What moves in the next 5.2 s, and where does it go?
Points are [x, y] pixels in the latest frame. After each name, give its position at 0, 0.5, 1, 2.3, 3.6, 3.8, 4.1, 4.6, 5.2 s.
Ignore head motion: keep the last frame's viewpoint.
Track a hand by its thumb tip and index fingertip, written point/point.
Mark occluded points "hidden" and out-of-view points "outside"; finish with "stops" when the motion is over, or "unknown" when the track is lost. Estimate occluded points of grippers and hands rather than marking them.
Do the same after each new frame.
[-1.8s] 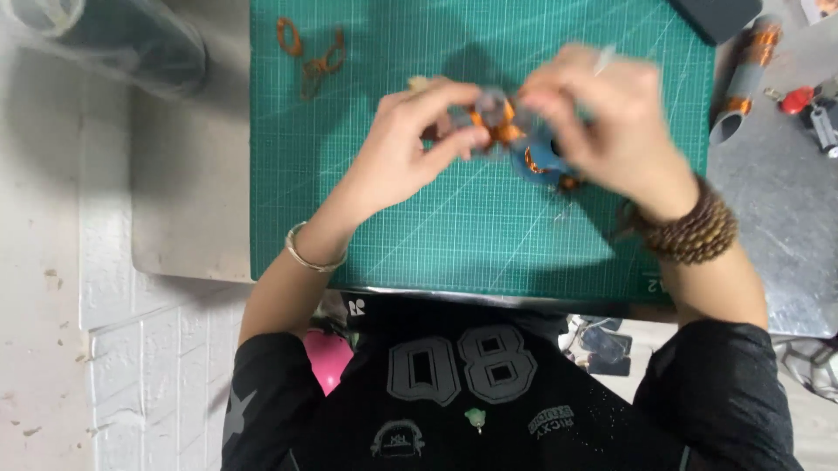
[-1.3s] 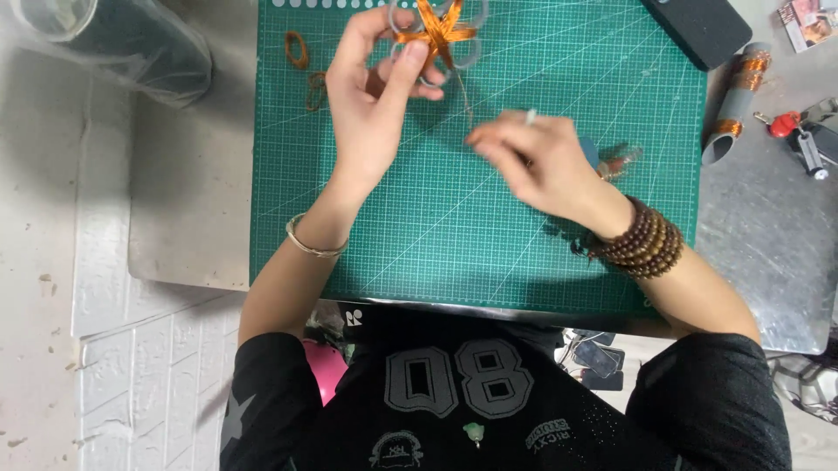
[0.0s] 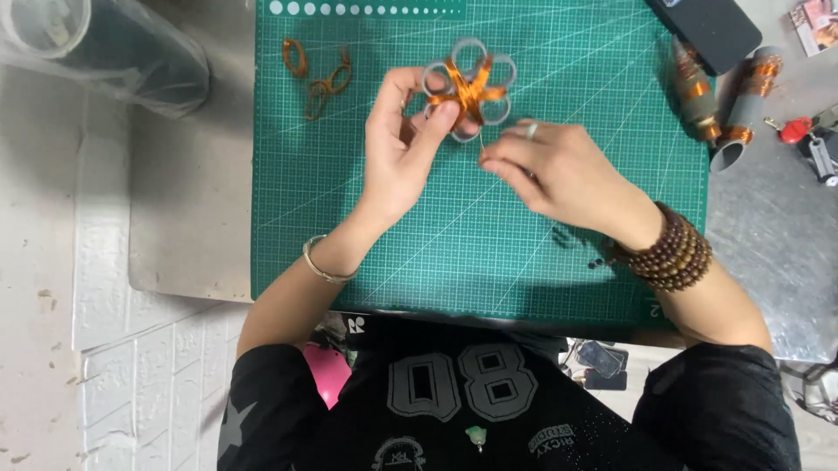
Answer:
gray flower-shaped ring frame wound with copper wire: [467, 90] [498, 138] [494, 153] [470, 169] [480, 120] [488, 194] [466, 94] [477, 165] [462, 92]
pointed cylindrical bobbin with copper wire: [694, 89] [679, 94] [646, 84] outside [496, 29] [501, 35] [505, 36] [490, 74] [507, 90]
left hand: [452, 108]/[445, 88] [472, 144]/[479, 128] [476, 146]/[486, 127] [469, 150]/[475, 149] [479, 134]/[480, 110] [486, 185]/[493, 176] [454, 114]/[443, 97] [483, 171]/[490, 159] [435, 114]/[432, 107]
right hand: [488, 166]/[483, 160] [522, 119]/[521, 126] [526, 110]/[520, 113] [523, 120]/[518, 118] [517, 154]/[521, 149] [521, 150]/[516, 148] [497, 153]/[480, 142] [510, 167]/[512, 156] [492, 153]/[486, 156]

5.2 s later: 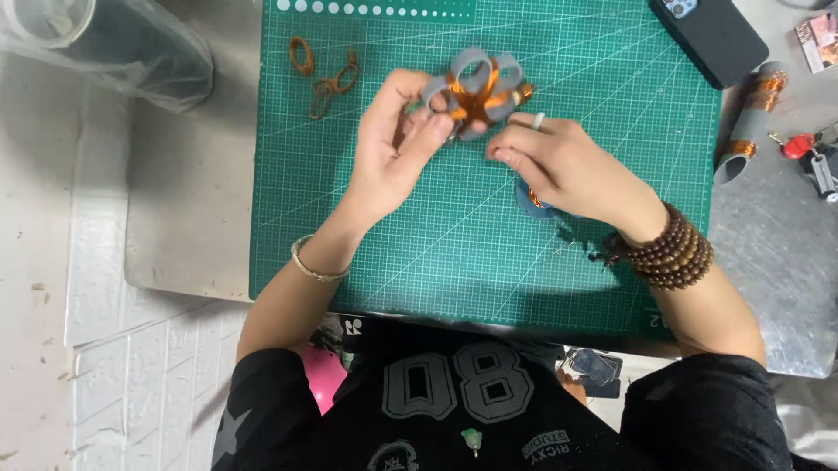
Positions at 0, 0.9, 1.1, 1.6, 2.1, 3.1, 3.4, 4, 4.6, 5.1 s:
gray flower-shaped ring frame wound with copper wire: [473, 97] [498, 155] [465, 97] [489, 145] [461, 106] [467, 104] [452, 70] [491, 169] [473, 87] [490, 170]
pointed cylindrical bobbin with copper wire: [516, 96] [458, 94] [457, 151] [491, 130] [528, 105] [489, 146] [479, 157] [486, 167] [494, 177] [503, 206]
left hand: [445, 118]/[442, 110] [470, 155]/[488, 148] [430, 115]/[430, 107] [487, 135]/[490, 120] [436, 112]/[440, 109] [435, 116]/[437, 111] [443, 96]/[438, 84] [469, 143]/[482, 144] [462, 106]/[455, 95] [490, 146]/[494, 153]
right hand: [499, 158]/[493, 161] [502, 158]/[506, 171] [494, 156]/[484, 149] [522, 155]/[519, 150] [495, 160]/[488, 163] [494, 141]/[483, 136] [490, 155]/[476, 140] [516, 129]/[521, 128] [507, 153]/[503, 140] [520, 104]/[527, 109]

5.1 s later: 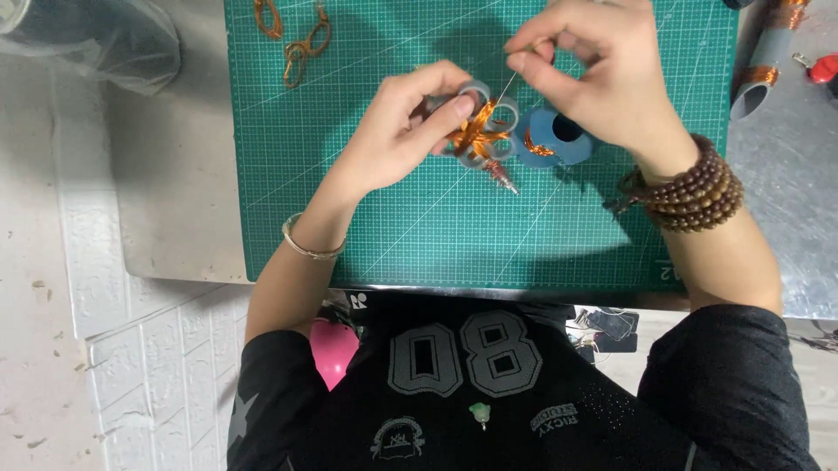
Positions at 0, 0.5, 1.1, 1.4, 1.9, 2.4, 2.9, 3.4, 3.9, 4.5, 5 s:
gray flower-shaped ring frame wound with copper wire: [474, 128] [441, 20] [466, 118] [481, 87] [443, 24] [451, 109] [476, 86] [481, 44] [504, 8] [493, 74] [501, 99]
pointed cylindrical bobbin with copper wire: [492, 166] [482, 137] [508, 140] [502, 141] [471, 173] [497, 100] [489, 134] [472, 128] [467, 137] [462, 96] [458, 61]
left hand: [471, 100]/[478, 108] [420, 47]/[422, 37] [458, 91]/[460, 102] [442, 79]/[453, 84] [429, 59]/[425, 43] [451, 81]/[457, 85] [442, 73]/[457, 75] [452, 74]/[444, 8] [473, 87]/[480, 89] [468, 86]/[477, 82] [470, 104]/[478, 106]
right hand: [504, 50]/[512, 55] [473, 100]/[464, 85] [490, 63]/[480, 49] [474, 112]/[478, 112] [477, 82]/[477, 91] [468, 112]/[479, 85] [509, 58]/[499, 72] [490, 79]/[487, 56] [513, 36]/outside [509, 72]/[547, 88] [524, 81]/[548, 96]

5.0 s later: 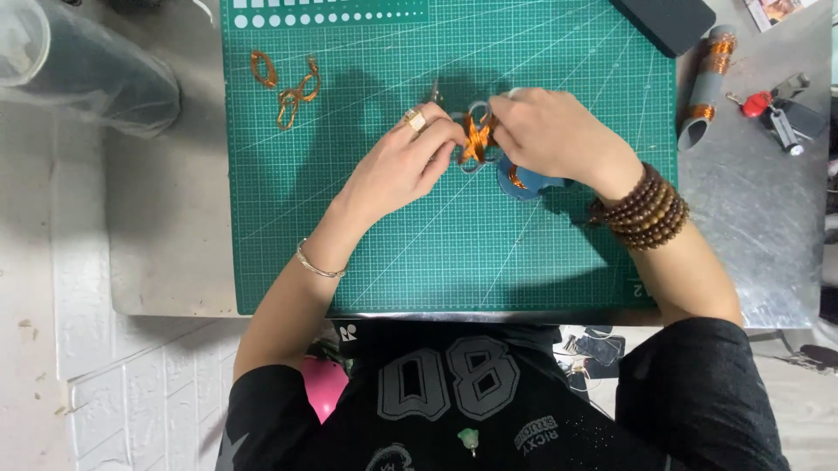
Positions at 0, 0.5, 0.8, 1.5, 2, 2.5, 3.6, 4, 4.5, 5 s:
gray flower-shaped ring frame wound with copper wire: [478, 136] [477, 144] [471, 121] [496, 44] [460, 96] [469, 149] [489, 87] [484, 44] [498, 40] [472, 157]
pointed cylindrical bobbin with copper wire: [437, 105] [444, 165] [473, 165] [437, 126] [434, 115] [431, 105] [426, 145] [457, 142] [462, 161] [373, 132]
left hand: [450, 141]/[457, 142] [450, 130]/[458, 127] [447, 126]/[456, 124] [452, 128]/[459, 130] [445, 127]/[451, 129] [442, 135]/[439, 138] [447, 131]/[462, 115] [454, 124]/[467, 121] [460, 122]/[460, 133] [453, 122]/[453, 129]
right hand: [497, 121]/[519, 133] [488, 124]/[485, 149] [484, 121]/[462, 117] [521, 51]/[522, 46] [476, 104]/[487, 101] [483, 136]/[506, 152] [509, 99]/[488, 106] [504, 62]/[519, 74] [505, 59]/[525, 64] [485, 147]/[518, 160]

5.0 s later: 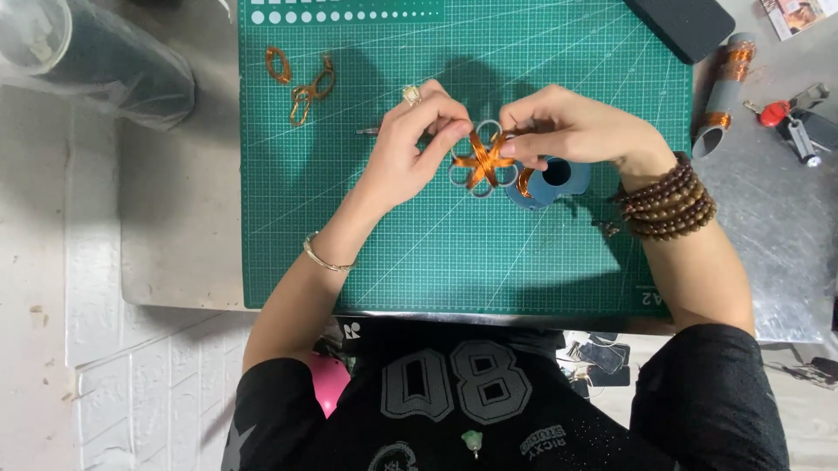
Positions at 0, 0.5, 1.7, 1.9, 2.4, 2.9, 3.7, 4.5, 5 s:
gray flower-shaped ring frame wound with copper wire: [484, 160] [506, 95] [489, 122] [485, 152] [486, 126] [475, 139] [446, 92] [467, 30] [474, 96]
pointed cylindrical bobbin with copper wire: [386, 132] hidden [470, 167] hidden hidden hidden [457, 124] [506, 154] [547, 154]
left hand: [466, 124]/[466, 131] [456, 109]/[470, 114] [463, 131]/[465, 140] [467, 131]/[470, 137] [443, 106]/[471, 103] [470, 154]/[477, 120] [448, 102]/[431, 74] [462, 55]/[440, 9] [482, 74]/[468, 88]
right hand: [498, 151]/[530, 164] [526, 112]/[499, 106] [498, 118]/[524, 129] [496, 143]/[522, 153] [508, 127]/[520, 138] [499, 97]/[459, 65] [485, 123]/[473, 109] [490, 99]/[481, 109] [523, 73]/[512, 81]

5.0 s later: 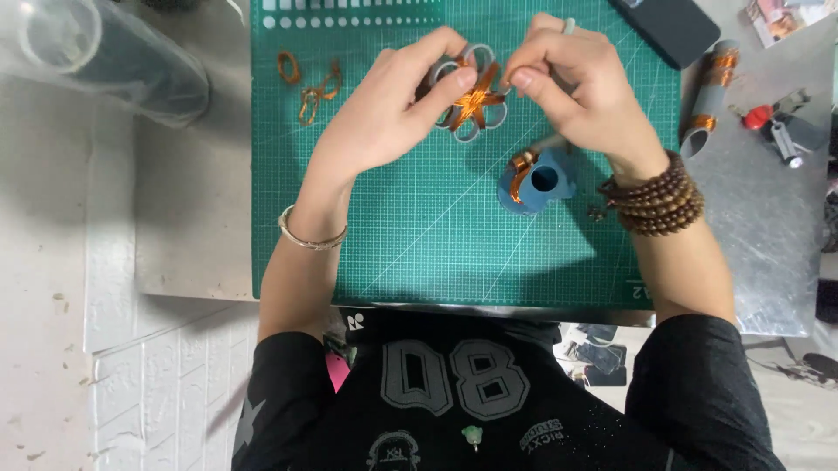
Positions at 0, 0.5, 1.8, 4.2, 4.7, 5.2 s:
gray flower-shaped ring frame wound with copper wire: [469, 96] [463, 14] [470, 59] hidden hidden [420, 5]
pointed cylindrical bobbin with copper wire: [541, 148] [541, 148] [531, 61] [523, 90] [595, 103] [555, 105]
left hand: [476, 76]/[464, 88] [431, 21]/outside [461, 43]/[467, 37] unknown
right hand: [514, 75]/[505, 82] [493, 13]/[470, 14] [523, 27]/[513, 31] [514, 103]/[526, 104] [598, 101]/[578, 112] [548, 121]/[561, 94]

